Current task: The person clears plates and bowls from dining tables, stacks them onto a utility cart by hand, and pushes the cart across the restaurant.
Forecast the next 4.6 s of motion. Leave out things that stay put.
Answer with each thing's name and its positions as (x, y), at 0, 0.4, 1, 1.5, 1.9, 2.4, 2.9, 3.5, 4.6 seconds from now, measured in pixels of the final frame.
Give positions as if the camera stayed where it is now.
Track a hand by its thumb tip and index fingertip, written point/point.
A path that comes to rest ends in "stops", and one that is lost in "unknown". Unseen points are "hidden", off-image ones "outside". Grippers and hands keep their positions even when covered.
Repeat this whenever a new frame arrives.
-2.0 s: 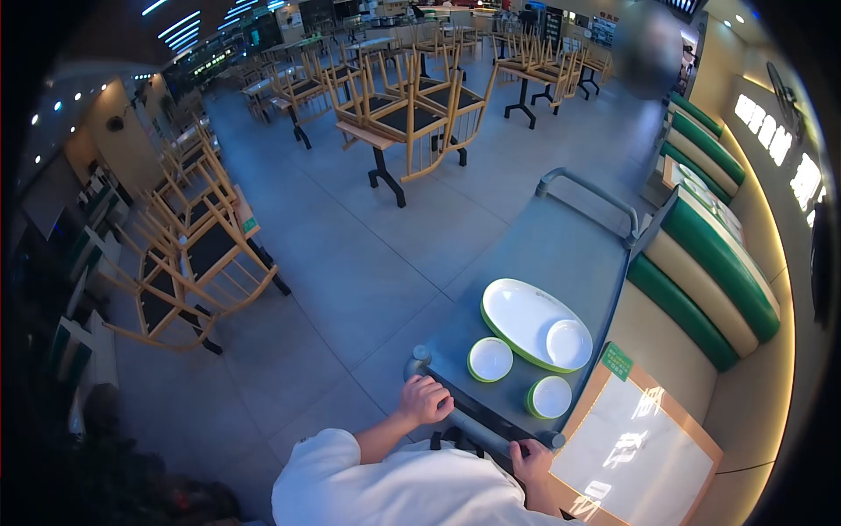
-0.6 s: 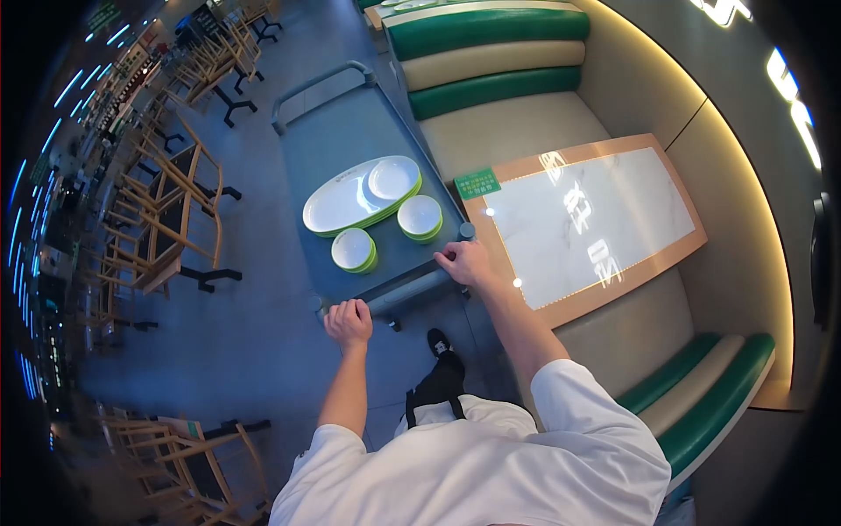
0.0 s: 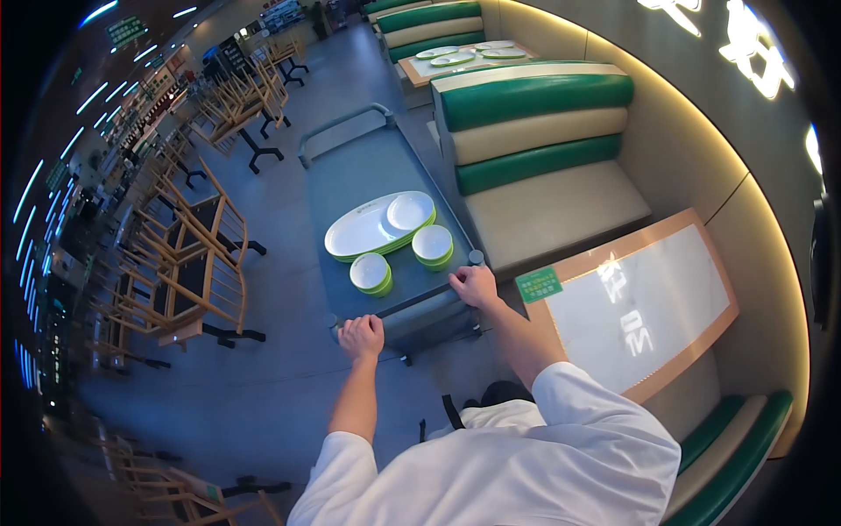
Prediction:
gray utility cart: (381, 221) (365, 188) (360, 144) (357, 116) (357, 98) (357, 88) (357, 80) stops
stack of green and white oval plates: (380, 224) (364, 180) (356, 132) (354, 104) (355, 87) (355, 76) (354, 69) stops
stack of green and white bowls: (371, 274) (353, 217) (347, 154) (344, 118) (347, 98) (348, 86) (346, 78) (347, 70) (350, 71)
stack of green and white bowls: (432, 246) (408, 198) (392, 142) (382, 110) (380, 91) (378, 81) (373, 74) stops
left hand: (372, 318)/(369, 326) (351, 252)/(349, 261) (346, 176)/(344, 189) (341, 132)/(341, 141) (346, 107)/(343, 117) (344, 95)/(343, 103) (343, 88)/(342, 91) (347, 85)/(345, 87) (388, 69)/(384, 77)
right hand: (449, 277)/(457, 280) (421, 221)/(429, 227) (403, 152)/(409, 158) (386, 116)/(392, 121) (375, 46)/(377, 42) (454, 3)/outside (390, 3)/outside (375, 63)/(377, 65) (440, 76)/(439, 81)

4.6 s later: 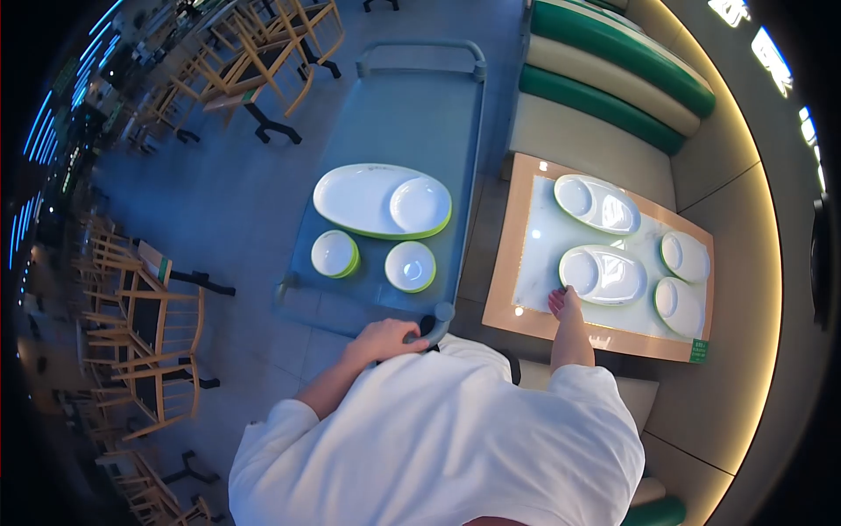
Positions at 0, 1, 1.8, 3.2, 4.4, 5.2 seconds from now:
gray utility cart: (392, 184) (406, 173) stops
stack of green and white oval plates: (382, 201) (373, 193) (373, 193) (376, 180) (398, 125) (418, 91)
stack of green and white bowls: (334, 254) (332, 246) (336, 242) (341, 228) (371, 162) (380, 105)
stack of green and white bowls: (410, 267) (404, 258) (402, 257) (397, 235) (408, 203) (409, 204)
white oval divided plate: (603, 275) (578, 282) stops
left hand: (423, 346)/(408, 341) (342, 268)/(310, 225) (347, 269)/(334, 218) (354, 242)/(340, 203) (386, 172)/(367, 139) (398, 108)/(375, 83)
right hand: (568, 284)/(558, 288) (553, 300)/(558, 309) (398, 288)/(403, 251) (387, 260)/(404, 231) (397, 227)/(419, 204) (399, 227)/(419, 205)

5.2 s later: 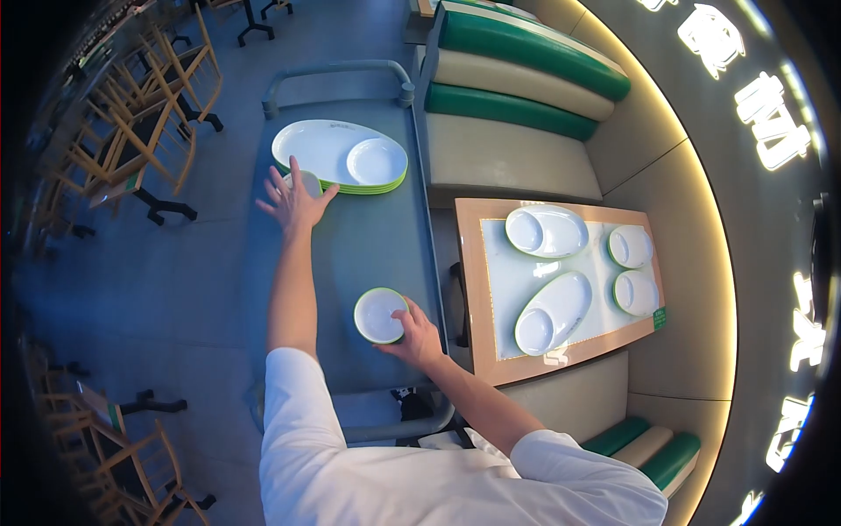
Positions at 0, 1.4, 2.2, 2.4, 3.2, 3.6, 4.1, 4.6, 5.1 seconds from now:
stack of green and white oval plates: (340, 155) (341, 127) stops
stack of green and white bowls: (302, 188) (300, 199) (299, 198) (300, 192) (300, 170) (305, 177) stops
stack of green and white bowls: (381, 316) (350, 176) (356, 168) stops
white oval divided plate: (553, 313) (553, 313) (553, 313) (553, 313) (553, 313) (553, 313) (535, 306) (546, 303) (558, 294)
left hand: (327, 190)/(291, 161) (359, 427)/(359, 431) (359, 426)/(360, 428) (360, 427)/(360, 430) (355, 426)/(355, 436) (371, 437)/(368, 438) (440, 444)/(399, 416) (460, 440)/(426, 421) (467, 434)/(449, 410)
right hand: (379, 345)/(396, 315) (341, 200)/(365, 180) (312, 231)/(309, 212) (312, 211)/(311, 203) (308, 185)/(306, 175) (462, 287)/(481, 260) (543, 332)/(541, 336) (548, 328)/(543, 329) (565, 327)/(557, 324)

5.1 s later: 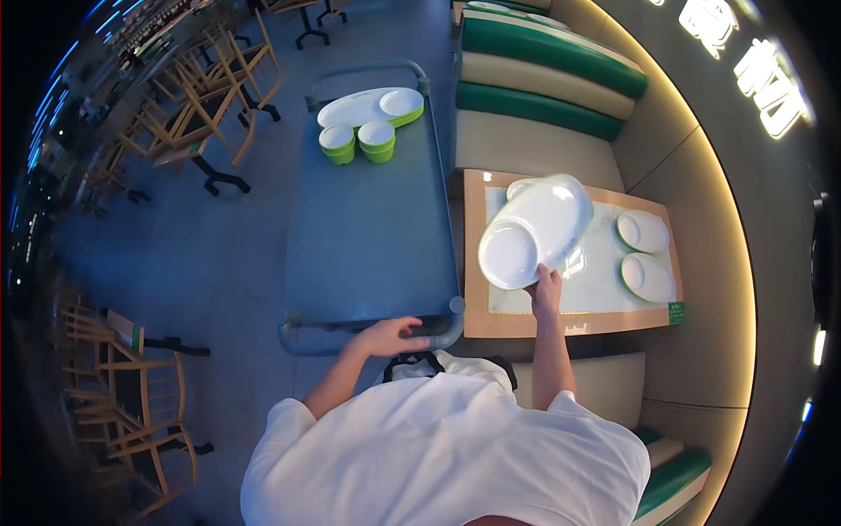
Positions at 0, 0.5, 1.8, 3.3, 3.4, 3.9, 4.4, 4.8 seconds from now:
white oval divided plate: (535, 231) (408, 267) (364, 194) (357, 175) (360, 175) (367, 175) stops
left hand: (425, 339)/(419, 323) (379, 295)/(388, 293) (362, 213)/(367, 216) (355, 198)/(334, 202) (358, 197)/(339, 204) (452, 303)/(453, 285) (440, 321)/(427, 321) (438, 321)/(429, 323)
right hand: (541, 264)/(536, 263) (446, 240)/(441, 249) (431, 343)/(435, 332) (430, 342)/(433, 331) (430, 342)/(433, 331) (502, 306)/(502, 300) (618, 285)/(607, 291) (621, 282)/(613, 286)

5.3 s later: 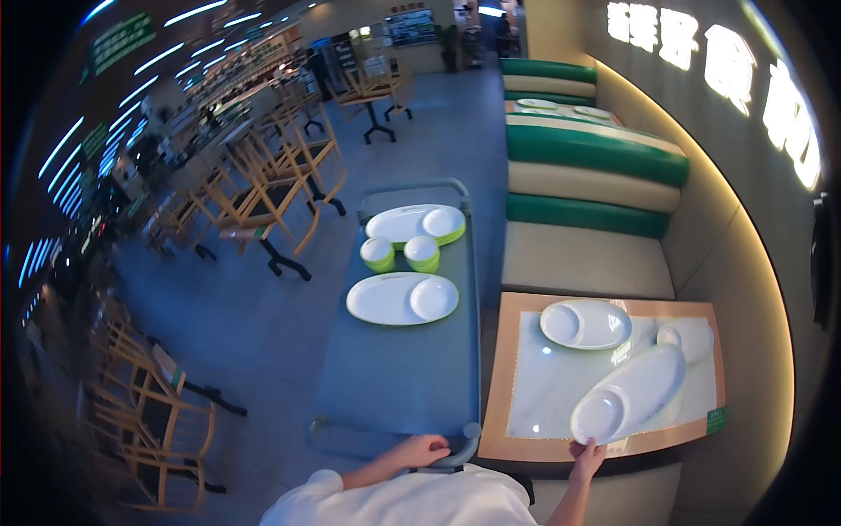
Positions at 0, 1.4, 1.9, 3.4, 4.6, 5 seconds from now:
white oval divided plate: (629, 393) (389, 307) (397, 303) (402, 298) stops
left hand: (449, 446)/(445, 442) (383, 329)/(396, 337) (391, 319)/(404, 326) (464, 417)/(466, 408) (461, 426)/(464, 390) (463, 425)/(462, 389)
right hand: (594, 437)/(586, 437) (426, 459)/(433, 453) (430, 469)/(438, 464) (430, 472)/(440, 467) (670, 360)/(659, 367) (664, 353)/(656, 357)

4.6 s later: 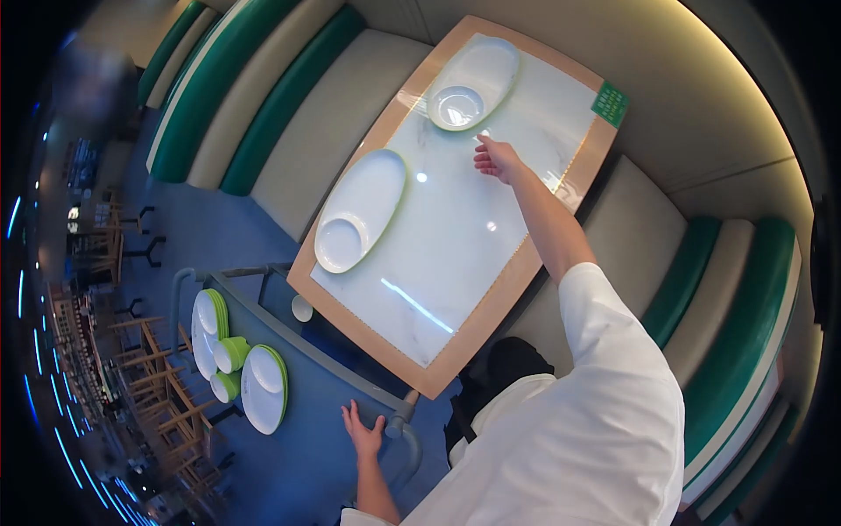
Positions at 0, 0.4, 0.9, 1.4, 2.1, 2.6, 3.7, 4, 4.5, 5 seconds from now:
white oval divided plate: (473, 84) (472, 90) (439, 249) (321, 462) (314, 454) (272, 411) (265, 384) stops
left hand: (385, 420)/(352, 401) (385, 419)/(351, 401) (381, 416)/(349, 399) (298, 483)/(297, 458) (334, 468)/(332, 461) (288, 426)/(287, 421) (272, 404)/(281, 404) (293, 412)/(297, 412) (347, 416)/(321, 414) (345, 417)/(321, 414)
right hand: (476, 135)/(475, 151) (465, 128)/(464, 138) (477, 315)/(475, 316) (365, 446)/(378, 444) (342, 437)/(343, 423) (385, 471)/(386, 458) (386, 469)/(388, 459) (383, 466)/(383, 459) (385, 464)/(385, 457) (359, 367)/(362, 353)

